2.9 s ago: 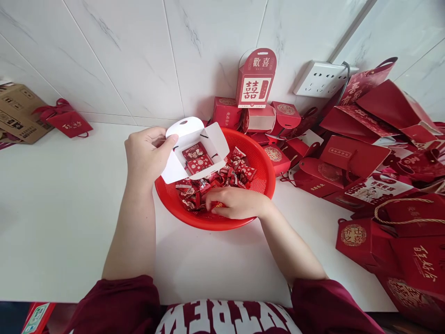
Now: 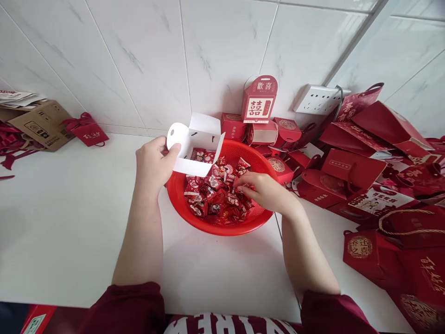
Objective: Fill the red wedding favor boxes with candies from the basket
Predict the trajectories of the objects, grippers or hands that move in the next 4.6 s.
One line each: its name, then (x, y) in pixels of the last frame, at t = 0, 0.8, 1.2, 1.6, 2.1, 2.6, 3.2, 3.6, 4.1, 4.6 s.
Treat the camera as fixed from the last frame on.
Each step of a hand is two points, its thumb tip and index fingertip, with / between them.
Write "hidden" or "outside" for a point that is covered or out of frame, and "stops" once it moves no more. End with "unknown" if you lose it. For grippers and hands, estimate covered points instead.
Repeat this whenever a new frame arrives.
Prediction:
hexagonal red favor box with white lining: (198, 150) (199, 157) (199, 158) (193, 156) (193, 155) (194, 154) (196, 167) (201, 163) (211, 167) (220, 203)
small red and orange candy: hidden hidden hidden hidden hidden hidden hidden hidden (226, 209) (242, 189)
left hand: (178, 147)/(176, 153) (181, 152)/(174, 162) (179, 151)/(175, 161) (173, 151)/(170, 159) (174, 150)/(171, 158) (174, 150)/(167, 159) (177, 158)/(160, 168) (181, 156)/(170, 166) (194, 159)/(182, 167) (212, 188)/(207, 189)
right hand: (241, 186)/(234, 189) (225, 198)/(217, 184) (206, 190)/(201, 191) (207, 207)/(195, 200) (231, 208)/(225, 209) (229, 204)/(213, 203) (229, 217)/(221, 218) (235, 217)/(225, 216) (232, 217)/(223, 218) (251, 192)/(240, 190)

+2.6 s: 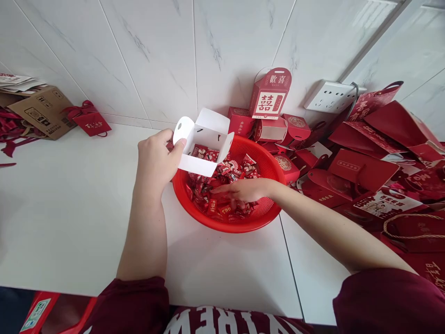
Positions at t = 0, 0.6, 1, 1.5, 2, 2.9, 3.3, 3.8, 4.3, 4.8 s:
hexagonal red favor box with white lining: (204, 148) (207, 162) (213, 157) (221, 162) (228, 199) (231, 190) (230, 189) (225, 190) (228, 193) (230, 198)
small red and orange candy: hidden hidden hidden (231, 206) (252, 186) (221, 184) (221, 184) hidden hidden hidden
left hand: (182, 144)/(175, 152) (186, 152)/(169, 161) (191, 149)/(179, 159) (202, 153)/(190, 161) (219, 184)/(214, 185) (211, 157)/(214, 157) (203, 179)/(202, 179) (219, 190)/(217, 174) (227, 180)/(217, 182) (233, 193)/(228, 181)
right hand: (235, 200)/(217, 199) (235, 214)/(227, 214) (241, 213)/(231, 213) (238, 214)/(228, 214) (263, 189)/(251, 187) (268, 167)/(258, 165) (252, 184)/(250, 176) (241, 186)/(227, 175) (239, 205)/(228, 191) (237, 198)/(241, 189)

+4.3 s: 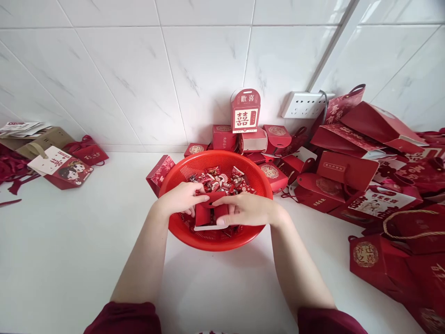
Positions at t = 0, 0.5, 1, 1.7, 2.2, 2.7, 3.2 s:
hexagonal red favor box with white lining: (211, 212) (213, 217) (214, 219) (132, 201) (130, 187) (147, 158) (149, 152)
left hand: (211, 198)/(204, 200) (216, 211)/(213, 198) (216, 220)/(220, 187) (132, 199)/(127, 186) (127, 178)/(113, 172) (153, 156)/(139, 149) (152, 146)/(145, 143)
right hand: (219, 224)/(213, 209) (223, 215)/(226, 206) (236, 218)/(235, 213) (248, 215)/(245, 209) (251, 208)/(250, 203) (259, 199)/(255, 195) (263, 190)/(261, 189)

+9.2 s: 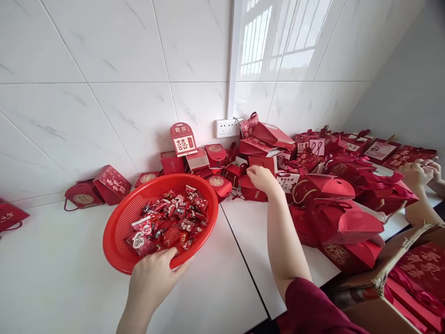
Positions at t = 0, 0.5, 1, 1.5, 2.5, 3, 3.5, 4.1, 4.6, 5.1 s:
red favor box with slot handle: (273, 135) (271, 135) (269, 133) (268, 134) (157, 236) (166, 237) (166, 240) (165, 249) stops
left hand: (187, 256)/(173, 267) (188, 256)/(174, 266) (188, 258)/(173, 268) (189, 256)/(175, 266) (144, 219)/(151, 218) (153, 240)/(140, 262) (148, 247)/(159, 252) (152, 262)/(153, 274) (150, 264)/(165, 264) (155, 264)/(171, 257)
right hand: (250, 172)/(246, 172) (285, 147)/(285, 140) (278, 146)/(279, 137) (273, 143)/(272, 139) (175, 228)/(173, 237) (191, 232)/(175, 249) (179, 235)/(176, 244) (179, 199)/(177, 204) (171, 208)/(175, 202) unknown

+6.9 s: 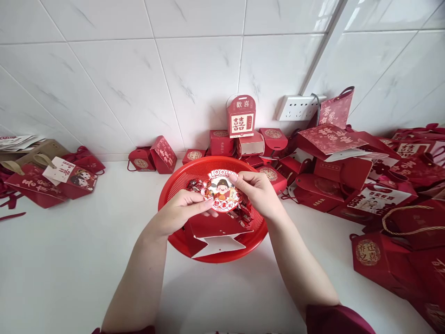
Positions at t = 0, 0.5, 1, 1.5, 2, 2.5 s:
round cartoon candy packet: (222, 190) (220, 194) (216, 200) (214, 200) (215, 196) (241, 181)
left hand: (215, 201)/(219, 212) (215, 202)/(221, 189) (217, 201)/(219, 194) (215, 200)/(216, 196) (218, 208)/(217, 204) (214, 254)/(225, 213)
right hand: (229, 177)/(239, 193) (226, 181)/(236, 195) (219, 188)/(232, 200) (216, 194)/(226, 201) (217, 194)/(219, 198) (236, 183)/(243, 179)

